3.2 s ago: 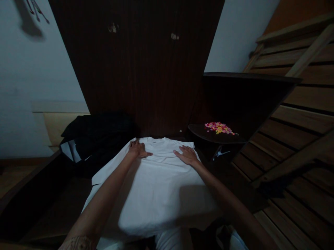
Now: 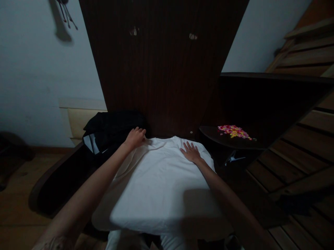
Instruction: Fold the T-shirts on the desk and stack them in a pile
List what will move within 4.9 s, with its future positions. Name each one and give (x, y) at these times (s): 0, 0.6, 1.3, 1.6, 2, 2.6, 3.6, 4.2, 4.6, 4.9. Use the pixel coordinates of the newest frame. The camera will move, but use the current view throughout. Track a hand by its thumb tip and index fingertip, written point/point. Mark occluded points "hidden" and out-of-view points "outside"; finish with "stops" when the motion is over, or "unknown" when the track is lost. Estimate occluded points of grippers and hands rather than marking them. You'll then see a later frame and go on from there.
left hand: (143, 139)/(146, 135) (156, 145)/(156, 143) (161, 152)/(156, 144) (160, 148)/(155, 142) (162, 148)/(158, 142) (164, 149)/(159, 143) (137, 146)/(138, 146) (138, 137)/(139, 135) (141, 135)/(142, 132) (139, 139)/(141, 134)
right hand: (181, 149)/(184, 144) (181, 149)/(184, 143) (178, 148)/(181, 143) (177, 148)/(179, 142) (177, 147)/(180, 142) (177, 148)/(180, 143) (143, 153)/(143, 154) (143, 147)/(144, 147) (157, 143)/(160, 143) (156, 144)/(162, 142)

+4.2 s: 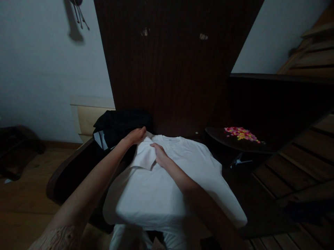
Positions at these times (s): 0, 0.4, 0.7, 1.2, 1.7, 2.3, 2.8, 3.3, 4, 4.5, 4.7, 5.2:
left hand: (144, 136)/(145, 133) (147, 134)/(148, 131) (145, 138)/(147, 132) (144, 138)/(146, 134) (143, 136)/(145, 135) (142, 135)/(147, 133) (143, 143)/(148, 136) (143, 141)/(149, 136) (153, 150)/(150, 143) (157, 150)/(157, 145) stops
right hand: (149, 145)/(150, 146) (162, 142)/(165, 143) (162, 143)/(167, 141) (157, 151)/(162, 143) (157, 160)/(155, 153) (142, 165)/(145, 152) (140, 164)/(150, 149) (148, 160)/(155, 149) (158, 159)/(162, 150) (209, 155)/(211, 155) (211, 158)/(212, 160) (192, 151)/(191, 153)

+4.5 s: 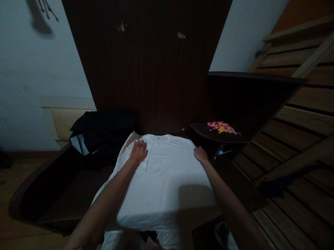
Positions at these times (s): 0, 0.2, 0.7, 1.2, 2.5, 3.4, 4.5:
left hand: (145, 149)/(146, 144) (145, 149)/(145, 146) (145, 149)/(146, 146) (146, 149)/(145, 145) (159, 155)/(159, 154) (164, 156)/(164, 150) (155, 153)/(152, 147)
right hand: (195, 149)/(197, 149) (198, 152)/(198, 154) (179, 147)/(179, 149) (183, 149)/(188, 144) (175, 146)/(171, 144) (184, 139)/(182, 139) (180, 147)/(181, 143)

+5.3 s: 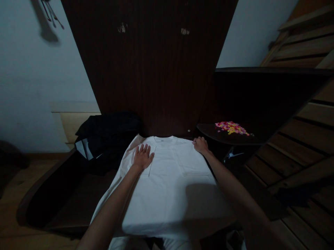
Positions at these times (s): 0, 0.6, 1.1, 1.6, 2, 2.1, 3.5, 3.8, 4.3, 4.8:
white T-shirt: (162, 185) (163, 186) (163, 187) (165, 187) (165, 188) (165, 188) (163, 189) (165, 191) stops
left hand: (153, 154)/(150, 147) (152, 152)/(150, 147) (147, 151)/(148, 150) (136, 152)/(137, 146) (132, 147)/(137, 143) (132, 147)/(137, 144) (159, 145)/(160, 136) (171, 152)/(168, 138) (168, 146)/(159, 130) (167, 133)/(161, 115)
right hand: (194, 142)/(193, 144) (177, 156)/(175, 149) (181, 156)/(184, 147) unknown

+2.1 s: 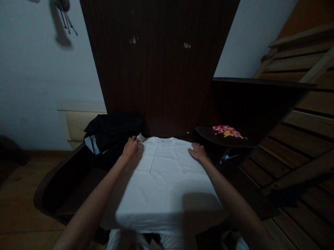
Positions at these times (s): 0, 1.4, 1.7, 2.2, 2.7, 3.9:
white T-shirt: (164, 185) (163, 186) (165, 187) (166, 187) (165, 186) (157, 159)
left hand: (135, 146)/(140, 143) (160, 144)/(161, 137) (171, 151)/(169, 138) (169, 145)/(161, 131) (168, 132)/(164, 116) (151, 139)/(154, 136)
right hand: (190, 149)/(191, 146) (170, 142)/(171, 143) (168, 140)/(169, 143) (168, 138)/(167, 139) (170, 127)/(170, 125) (193, 106)/(193, 107)

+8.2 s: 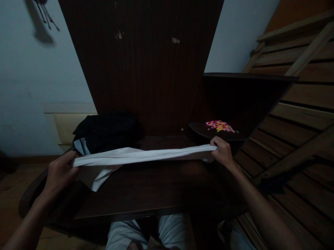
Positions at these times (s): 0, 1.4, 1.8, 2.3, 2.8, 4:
white T-shirt: (146, 157) (137, 164) (134, 163) (134, 162) (135, 162) (135, 167)
right hand: (213, 149)/(214, 149) (189, 162)/(187, 161) (192, 161)/(189, 161) (195, 157)/(193, 160) (195, 162)/(187, 162) (179, 166)/(171, 166)

